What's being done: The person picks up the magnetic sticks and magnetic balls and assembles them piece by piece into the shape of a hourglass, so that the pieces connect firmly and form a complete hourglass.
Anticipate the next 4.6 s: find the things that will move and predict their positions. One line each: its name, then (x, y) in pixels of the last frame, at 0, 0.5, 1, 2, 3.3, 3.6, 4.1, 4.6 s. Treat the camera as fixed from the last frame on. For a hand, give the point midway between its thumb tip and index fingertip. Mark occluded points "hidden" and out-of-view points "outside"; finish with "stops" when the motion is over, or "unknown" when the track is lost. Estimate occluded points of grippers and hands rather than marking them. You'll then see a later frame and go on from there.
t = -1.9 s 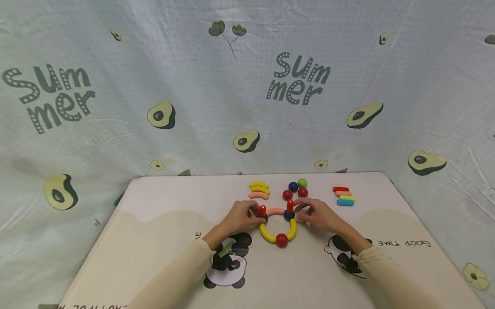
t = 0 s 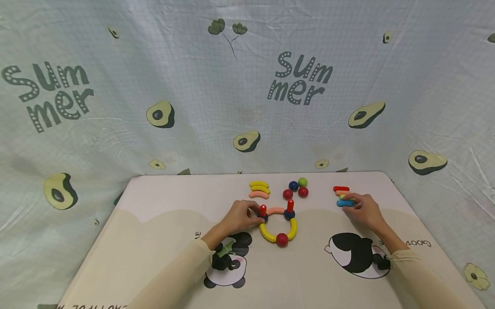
blue magnetic stick: (345, 203) (344, 207) (344, 208) (336, 208) (298, 224) (291, 227) (287, 230) (287, 230)
right hand: (340, 205) (340, 208) (339, 209) (330, 208) (294, 223) (287, 227) (283, 229) (283, 229)

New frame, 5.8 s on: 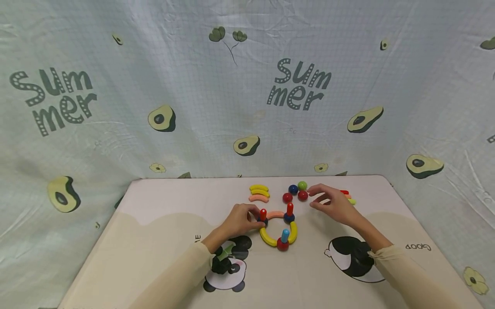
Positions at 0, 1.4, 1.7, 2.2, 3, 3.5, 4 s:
red magnetic ball: (302, 196) (303, 195) (302, 195) (303, 195) (306, 200) (308, 204) (298, 215)
right hand: (305, 199) (301, 195) (300, 195) (300, 195) (303, 202) (304, 206) (296, 217)

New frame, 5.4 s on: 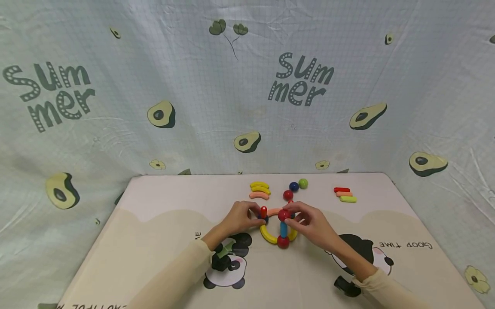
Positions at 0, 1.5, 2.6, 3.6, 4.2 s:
left hand: (262, 218) (262, 211) (271, 214) stops
right hand: (281, 216) (281, 214) (279, 213) (289, 205) (287, 207)

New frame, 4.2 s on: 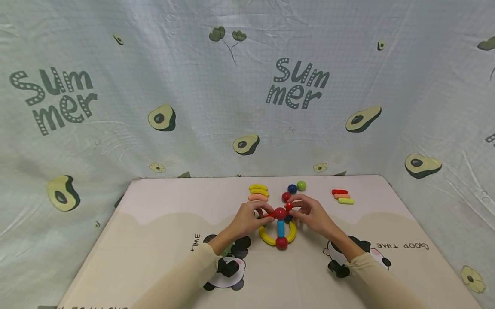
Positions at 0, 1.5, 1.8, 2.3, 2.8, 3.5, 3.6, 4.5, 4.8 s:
blue magnetic stick: (281, 228) (274, 227) stops
right hand: (286, 208) (286, 211) (283, 213) (279, 215) (279, 215) (285, 217) (289, 215) (336, 198) (340, 199)

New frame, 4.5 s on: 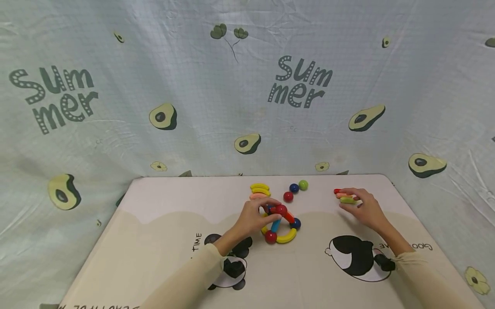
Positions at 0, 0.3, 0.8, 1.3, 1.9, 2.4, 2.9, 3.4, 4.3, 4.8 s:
lime green magnetic stick: (348, 200) (348, 200) (348, 201) (346, 203) (345, 203) (339, 203) (324, 198) (305, 196) (285, 199) (280, 200)
right hand: (338, 198) (342, 199) (343, 202) (340, 204) (339, 204) (333, 204) (319, 198) (301, 196) (282, 199) (278, 199)

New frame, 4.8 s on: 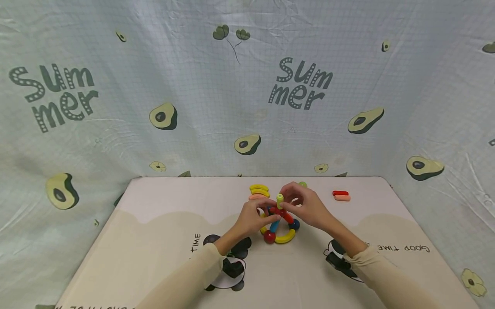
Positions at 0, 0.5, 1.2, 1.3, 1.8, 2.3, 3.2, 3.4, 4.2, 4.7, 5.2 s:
right hand: (277, 200) (275, 200) (287, 197) (292, 197) (323, 193) (337, 194) (338, 199) (338, 200) (337, 200) (333, 199) (334, 191)

